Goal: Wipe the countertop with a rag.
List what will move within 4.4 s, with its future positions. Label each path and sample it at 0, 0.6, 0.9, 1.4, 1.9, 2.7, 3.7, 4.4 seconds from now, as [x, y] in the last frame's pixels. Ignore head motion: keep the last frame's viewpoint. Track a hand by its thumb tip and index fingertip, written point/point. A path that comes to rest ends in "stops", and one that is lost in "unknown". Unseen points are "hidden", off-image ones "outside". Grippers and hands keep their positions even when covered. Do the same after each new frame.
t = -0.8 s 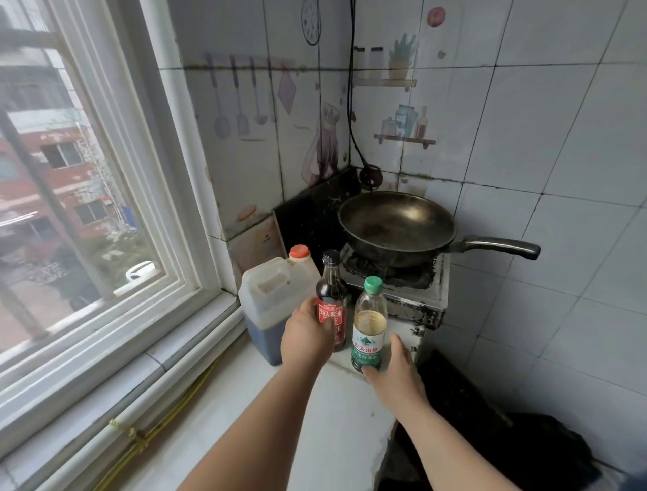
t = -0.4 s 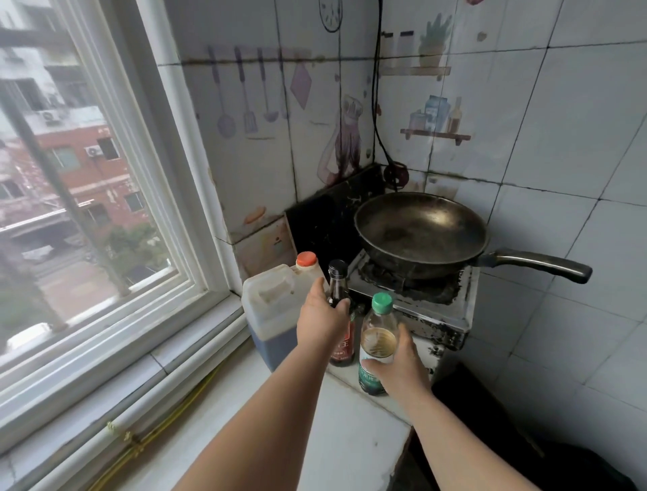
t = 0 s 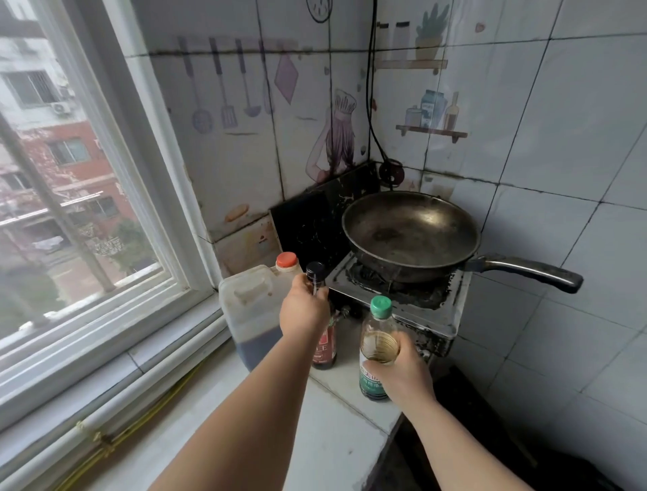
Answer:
dark soy sauce bottle with red label: [321, 329] [341, 345] [338, 340] [338, 340] [338, 340] [338, 340] [338, 340] [335, 345]
clear plastic bottle with green cap: [378, 349] [379, 356] [378, 356] [374, 356] [374, 356] [374, 356] [374, 356] [366, 358]
large plastic jug with orange cap: [257, 316] [257, 316] [257, 316] [272, 321] [272, 318] [282, 310] [269, 316] [269, 316]
left hand: [324, 286]/[313, 281] [343, 304]/[335, 295] [317, 272]/[305, 260] [251, 276]/[248, 268] [275, 277]/[259, 275] [296, 275]/[284, 257] [285, 297]/[311, 257] [346, 297]/[342, 274]
right hand: [364, 364]/[383, 344] [353, 377]/[392, 337] [354, 379]/[399, 352] [278, 398]/[283, 399] [259, 353]/[287, 305] [255, 374]/[281, 325] [277, 373]/[279, 334] [358, 336]/[381, 326]

